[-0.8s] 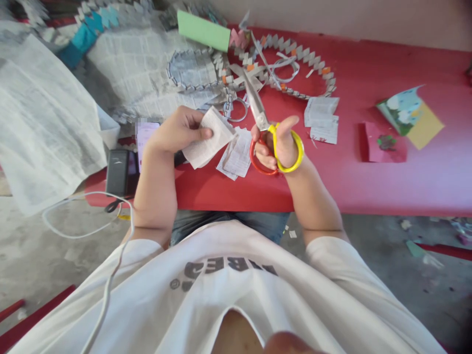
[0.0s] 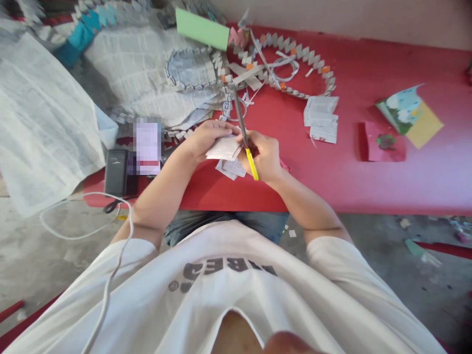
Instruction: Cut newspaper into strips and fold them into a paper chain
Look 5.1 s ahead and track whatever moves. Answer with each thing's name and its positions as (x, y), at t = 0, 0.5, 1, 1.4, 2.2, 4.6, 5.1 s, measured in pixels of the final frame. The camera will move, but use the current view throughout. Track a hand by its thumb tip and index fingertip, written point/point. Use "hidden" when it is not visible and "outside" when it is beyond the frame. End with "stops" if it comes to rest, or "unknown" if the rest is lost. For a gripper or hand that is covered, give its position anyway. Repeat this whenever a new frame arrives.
yellow and red handled scissors: (247, 146) (271, 130) (259, 146) (249, 158) (249, 157) (257, 149) (277, 130)
bundle of cut newspaper pieces: (224, 148) (245, 132) (204, 108) (208, 108) (205, 107) (216, 127) (218, 133)
left hand: (234, 130)/(237, 133) (245, 150)/(243, 126) (212, 100)/(217, 107) (217, 102)/(218, 110) (211, 102)/(211, 110) (202, 122)/(195, 130) (211, 126)/(198, 133)
right hand: (238, 148)/(237, 142) (248, 131)/(255, 135) unknown

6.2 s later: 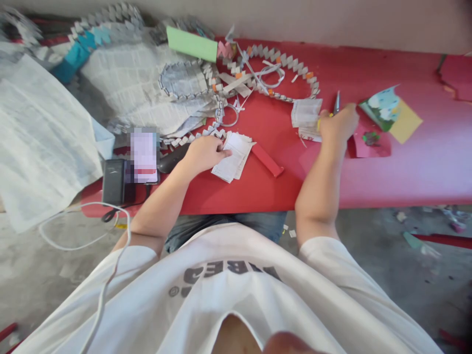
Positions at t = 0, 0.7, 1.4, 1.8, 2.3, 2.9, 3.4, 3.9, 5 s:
yellow and red handled scissors: (334, 111) (333, 121) stops
bundle of cut newspaper pieces: (232, 156) (239, 159) (243, 160) (242, 158) (233, 164) stops
single newspaper strip: hidden hidden hidden hidden (238, 144) (236, 126) (235, 145) (238, 144) (228, 150)
left hand: (230, 153)/(217, 156) (232, 161)/(233, 138) (240, 176)/(243, 142) (236, 167)/(240, 145) (232, 148)/(229, 149) (224, 132)/(222, 127) (228, 142)/(227, 137) (243, 151)/(242, 155) (243, 153)/(236, 165)
right hand: (323, 110)/(339, 103) (252, 160)/(252, 135) (256, 136)/(256, 129) (251, 138)/(251, 133) (242, 148)/(243, 142) (248, 121)/(248, 123) (254, 137)/(249, 139) (246, 128)/(238, 128) (235, 136)/(238, 135)

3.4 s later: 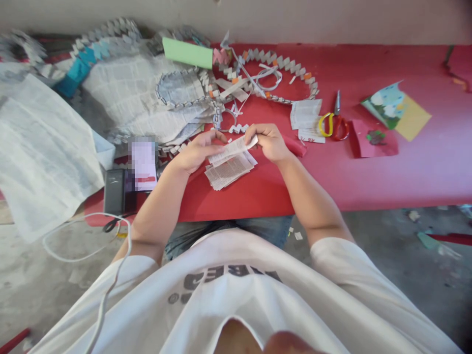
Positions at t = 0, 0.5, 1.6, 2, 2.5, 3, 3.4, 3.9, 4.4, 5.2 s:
single newspaper strip: (233, 150) (236, 150) (226, 156) (231, 143) (233, 149) (238, 138) (243, 137) (243, 136) (243, 140) (242, 142)
left hand: (225, 148)/(225, 143) (241, 157)/(240, 161) (241, 159)/(234, 171) (238, 149)/(238, 152) (241, 156)/(237, 162) (112, 121)/(119, 117) (114, 144)/(125, 136) (112, 138)/(129, 152) (226, 123)/(227, 120) (248, 138)/(243, 149)
right hand: (252, 142)/(247, 145) (242, 134)/(235, 134) (232, 142)/(235, 141) (235, 138)/(237, 139) (235, 140)/(236, 141) (252, 118)/(254, 123) (260, 114)/(261, 120) (263, 111)/(263, 120) (258, 119)/(256, 123) (249, 125)/(250, 128)

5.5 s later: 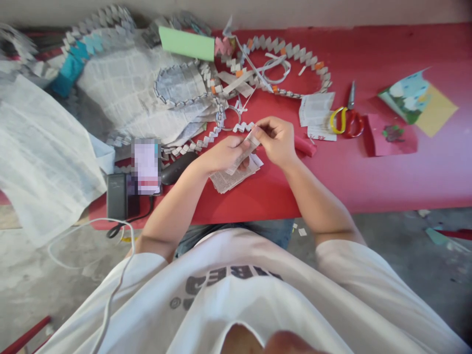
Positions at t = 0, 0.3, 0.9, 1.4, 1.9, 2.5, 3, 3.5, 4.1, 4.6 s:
single newspaper strip: (246, 147) (247, 149) (254, 141) (260, 131) (257, 132) (255, 128) (257, 127) stops
left hand: (255, 141)/(249, 156) (254, 137)/(251, 152) (252, 146)/(253, 155) (253, 136)/(252, 147) (252, 139)/(251, 149) (255, 147)/(252, 149) (251, 141)/(246, 150) (258, 147)/(252, 157) (245, 134)/(245, 138) (244, 138)/(244, 138)
right hand: (252, 128)/(253, 130) (254, 127)/(256, 132) (266, 116)/(265, 122) (280, 106)/(278, 112) (269, 114)/(268, 116) (259, 124)/(260, 122) (258, 128)/(261, 126) (253, 135)/(252, 134) (249, 132)/(254, 137) (252, 127)/(257, 136)

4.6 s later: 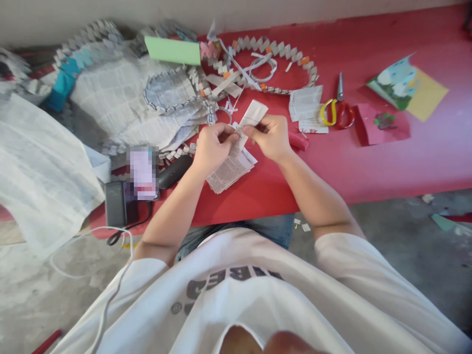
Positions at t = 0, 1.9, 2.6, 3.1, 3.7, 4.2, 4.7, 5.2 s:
single newspaper strip: (248, 124) (259, 110) (255, 120) (253, 129) (236, 128) (241, 135) (239, 133) (230, 124)
right hand: (241, 126)/(247, 134) (254, 112)/(257, 122) (235, 133)/(238, 135) (268, 100)/(266, 107) (246, 128)/(251, 127) (262, 114)/(262, 123) (254, 125)/(258, 121) (236, 283)/(235, 282)

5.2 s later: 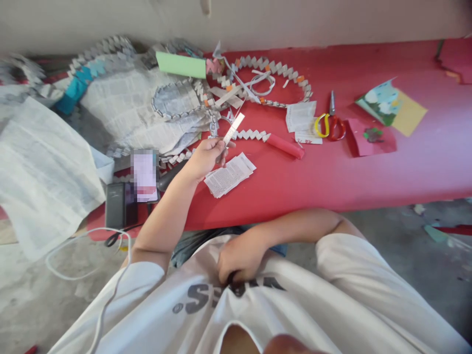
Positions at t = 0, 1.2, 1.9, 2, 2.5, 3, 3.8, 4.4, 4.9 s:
single newspaper strip: (232, 132) (226, 123) (236, 132) (236, 131) (233, 131) (235, 132) (236, 130) (230, 143) (224, 146)
left hand: (231, 139)/(232, 150) (224, 136)/(230, 142) (228, 145)/(230, 156) (229, 147)/(232, 155) (231, 139)/(231, 156) (230, 136)/(231, 149) (232, 139)/(234, 154) (229, 140)/(228, 147) (217, 132)/(215, 136)
right hand: (233, 287)/(232, 287) (221, 171)/(231, 169) (226, 139)/(231, 142) (226, 140)/(230, 143) (232, 139)/(229, 144) (232, 136)/(233, 146) (234, 136)/(238, 148) (233, 148)/(234, 156) (232, 151)/(232, 158)

